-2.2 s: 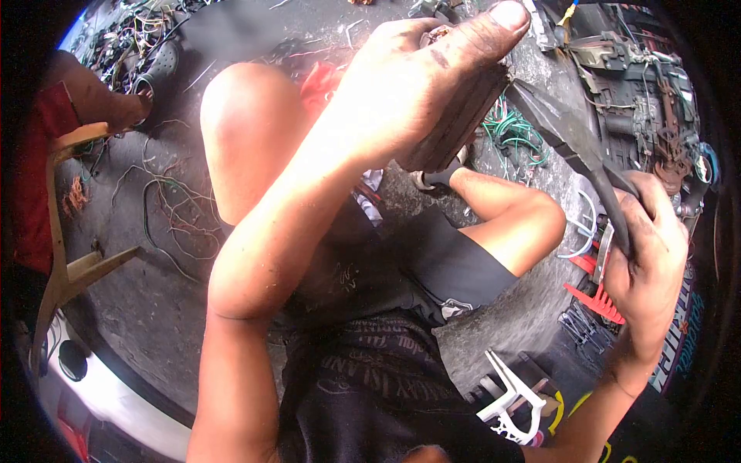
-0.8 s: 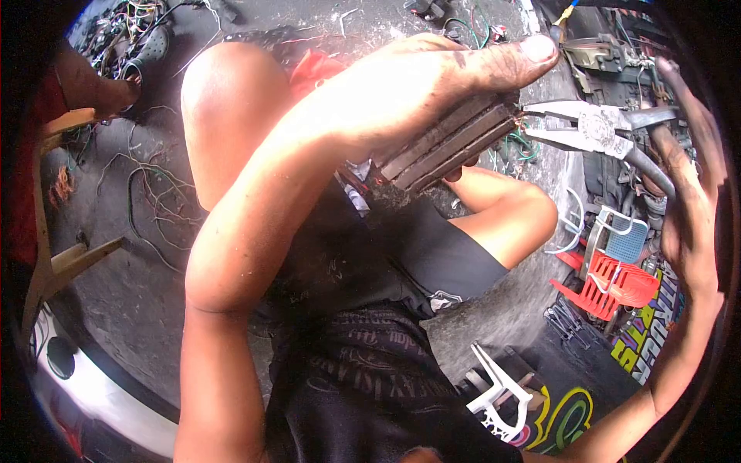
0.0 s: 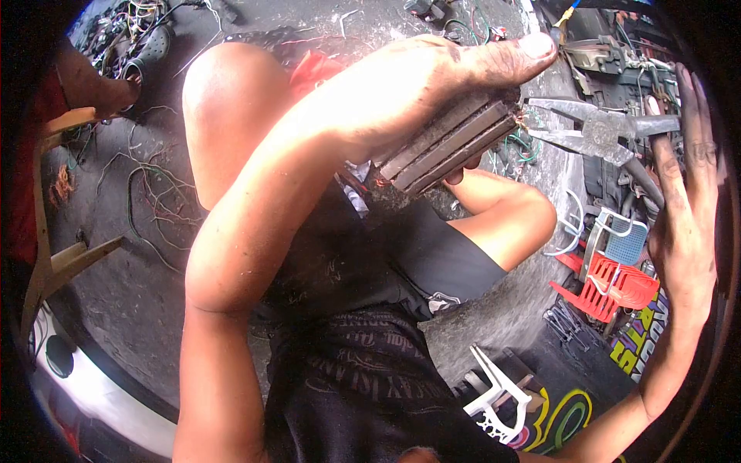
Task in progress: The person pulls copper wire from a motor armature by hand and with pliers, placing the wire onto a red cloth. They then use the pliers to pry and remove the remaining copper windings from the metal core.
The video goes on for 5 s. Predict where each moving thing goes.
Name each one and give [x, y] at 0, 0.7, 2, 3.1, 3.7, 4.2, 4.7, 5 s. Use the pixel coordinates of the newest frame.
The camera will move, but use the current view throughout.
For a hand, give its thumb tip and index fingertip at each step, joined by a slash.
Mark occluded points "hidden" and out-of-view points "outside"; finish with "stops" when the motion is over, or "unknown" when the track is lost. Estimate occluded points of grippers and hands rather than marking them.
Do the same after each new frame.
motor armature with copper windings: [452, 139] [449, 139] [445, 144] [402, 14] [440, 25] [480, 63] [485, 78] [471, 42]
metal pliers: [604, 134] [602, 131] [592, 140] [458, 19] [517, 105] [539, 194] [548, 188] [539, 174]
left hand: [602, 82]/[485, 140] [601, 96]/[481, 135] [578, 86]/[480, 126] outside outside outside/[486, 11] [597, 6]/[513, 35] [602, 118]/[531, 35]
right hand: [672, 165]/[655, 105] [649, 227]/[675, 117] [687, 177]/[654, 157] [511, 86]/[501, 67] [532, 221]/[504, 165] [582, 331]/[546, 261] [580, 319]/[549, 249] [546, 274]/[555, 253]

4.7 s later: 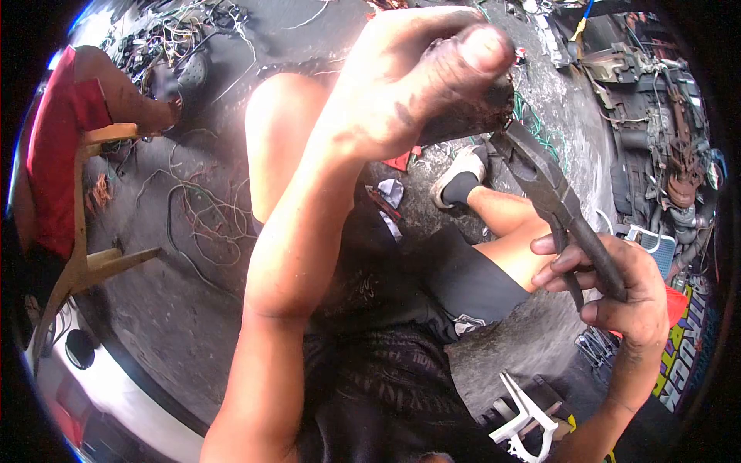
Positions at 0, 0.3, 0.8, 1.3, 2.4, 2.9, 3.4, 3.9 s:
motor armature with copper windings: [475, 110] [469, 78] [470, 103] [470, 96] [434, 46] [403, 27] [408, 41] [429, 35]
metal pliers: [556, 201] [548, 190] [515, 145] [510, 137] [504, 139] [471, 111] [451, 94] [486, 98]
left hand: [533, 37]/[504, 66] [582, 128]/[521, 63] [479, 9]/[490, 49] [445, 2]/[476, 28] outside/[422, 4] outside outside outside
right hand: [591, 324]/[560, 259] [558, 283]/[567, 264] [479, 223]/[502, 212] [477, 209]/[498, 201] [501, 211]/[505, 170] [455, 213]/[472, 155] [437, 180]/[437, 175] [469, 185]/[472, 139]

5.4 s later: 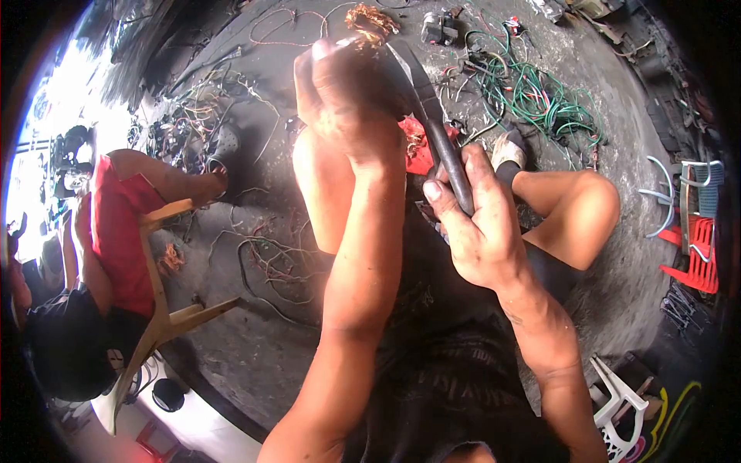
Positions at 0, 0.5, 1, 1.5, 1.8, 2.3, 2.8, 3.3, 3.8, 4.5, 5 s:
motor armature with copper windings: [368, 79] [351, 85] [344, 78] [342, 75] [354, 72] [343, 80] [336, 83] [348, 74] [356, 76] [342, 83] [339, 82]
metal pliers: [431, 110] [409, 108] [398, 104] [433, 128] [430, 114] [418, 115] [416, 120] [423, 121] [431, 127] [407, 122] [436, 141]
left hand: [319, 43]/[345, 49] [290, 72]/[338, 50] [274, 77]/[323, 44] [275, 67]/[313, 52] [314, 54]/[325, 46] [263, 81]/[322, 43] [262, 90]/[309, 52] [317, 58]/[317, 41] [284, 66]/[325, 35] [271, 79]/[323, 44] [255, 92]/[301, 49]
right hand: [433, 184]/[443, 173] [419, 222]/[427, 188] [431, 229]/[409, 175] [455, 218]/[455, 161] [445, 206]/[445, 148] [432, 216]/[444, 199] [429, 213]/[417, 155] [440, 200]/[442, 157] [431, 206]/[438, 196] [450, 249]/[447, 209] [452, 232]/[437, 174]

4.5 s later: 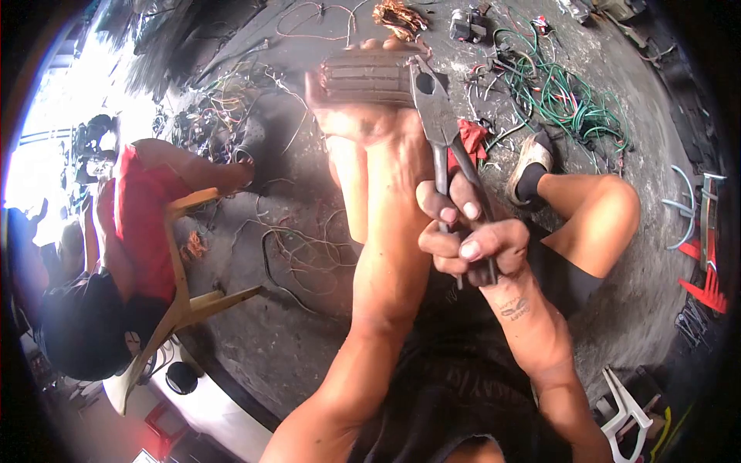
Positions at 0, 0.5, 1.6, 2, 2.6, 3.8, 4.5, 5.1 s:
motor armature with copper windings: [373, 79] [370, 78] [376, 79] [385, 79] [273, 139] [234, 179] [367, 123] [428, 108]
metal pliers: [439, 122] [466, 141] [460, 129] [477, 124] [498, 151] [468, 133] [479, 63] [507, 69]
left hand: [301, 73]/[354, 40] [285, 86]/[332, 44] [285, 82]/[348, 35] [313, 75]/[346, 47] [232, 133]/[249, 108] [201, 176]/[217, 152] [284, 91]/[355, 66] [353, 59]/[434, 50]
right hand: [477, 250]/[475, 210] [478, 233]/[466, 174] [470, 252]/[461, 191] [497, 243]/[505, 203] [514, 219]/[519, 201] [484, 138]/[487, 138] [522, 120]/[495, 95] [539, 128]/[517, 103]

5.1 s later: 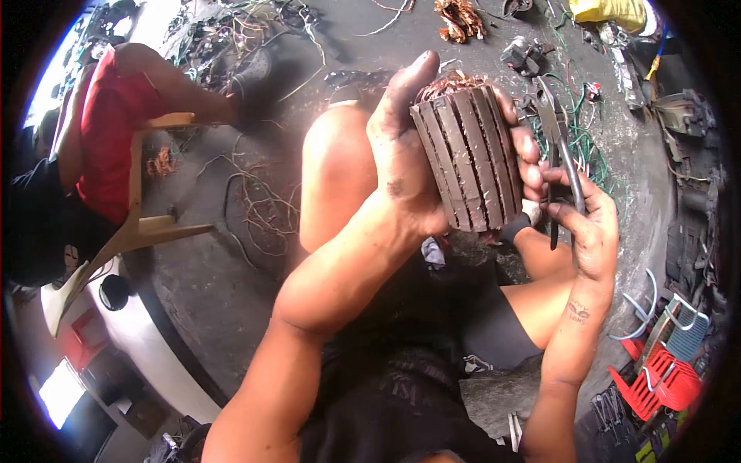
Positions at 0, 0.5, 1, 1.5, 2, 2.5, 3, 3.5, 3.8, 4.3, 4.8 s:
motor armature with copper windings: [467, 156] [479, 174] [471, 174] [479, 187] [478, 188] [482, 191] [482, 189] [488, 195] [489, 196] [484, 198] [482, 189]
metal pliers: [556, 137] [573, 126] [558, 133] [551, 135] [547, 138] [547, 138] [547, 139] [547, 141] [547, 143] [554, 164] [561, 187]
left hand: [408, 53]/[511, 100] [445, 77]/[531, 137] [414, 79]/[504, 129] [449, 90]/[512, 148] [460, 94]/[512, 150] [458, 95]/[518, 135] [463, 92]/[520, 136] [482, 112]/[526, 148] [488, 120]/[523, 152] [479, 104]/[527, 169] [451, 74]/[527, 178]
right hand: [554, 209]/[546, 173] [566, 218]/[561, 182] [559, 211]/[552, 173] [552, 214]/[546, 177] stops

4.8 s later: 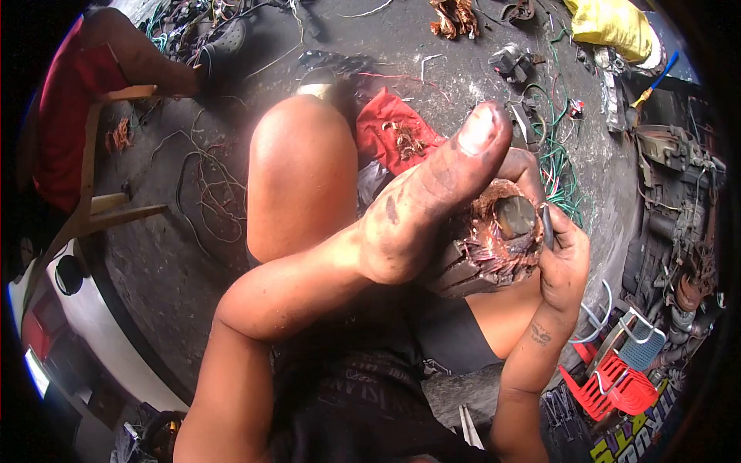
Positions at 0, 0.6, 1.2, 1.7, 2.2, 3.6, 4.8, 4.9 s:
motor armature with copper windings: [489, 241] [486, 236] [507, 194] [514, 219] [514, 215] [517, 226] [519, 207] [519, 206]
metal pliers: [544, 214] [543, 206] [579, 173] [570, 182] [566, 179] [562, 177] stops
left hand: [487, 100]/[532, 227] [473, 86]/[534, 209] [521, 170]/[542, 160] [529, 292]/[552, 190] [521, 294]/[551, 184] [515, 295]/[556, 193] [535, 274]/[542, 187] [530, 265]/[540, 179]
right hand: [522, 239]/[526, 203] [521, 238]/[525, 203] [560, 230]/[562, 195] [554, 236]/[557, 202] [549, 237]/[554, 203] [547, 236]/[551, 203] stops

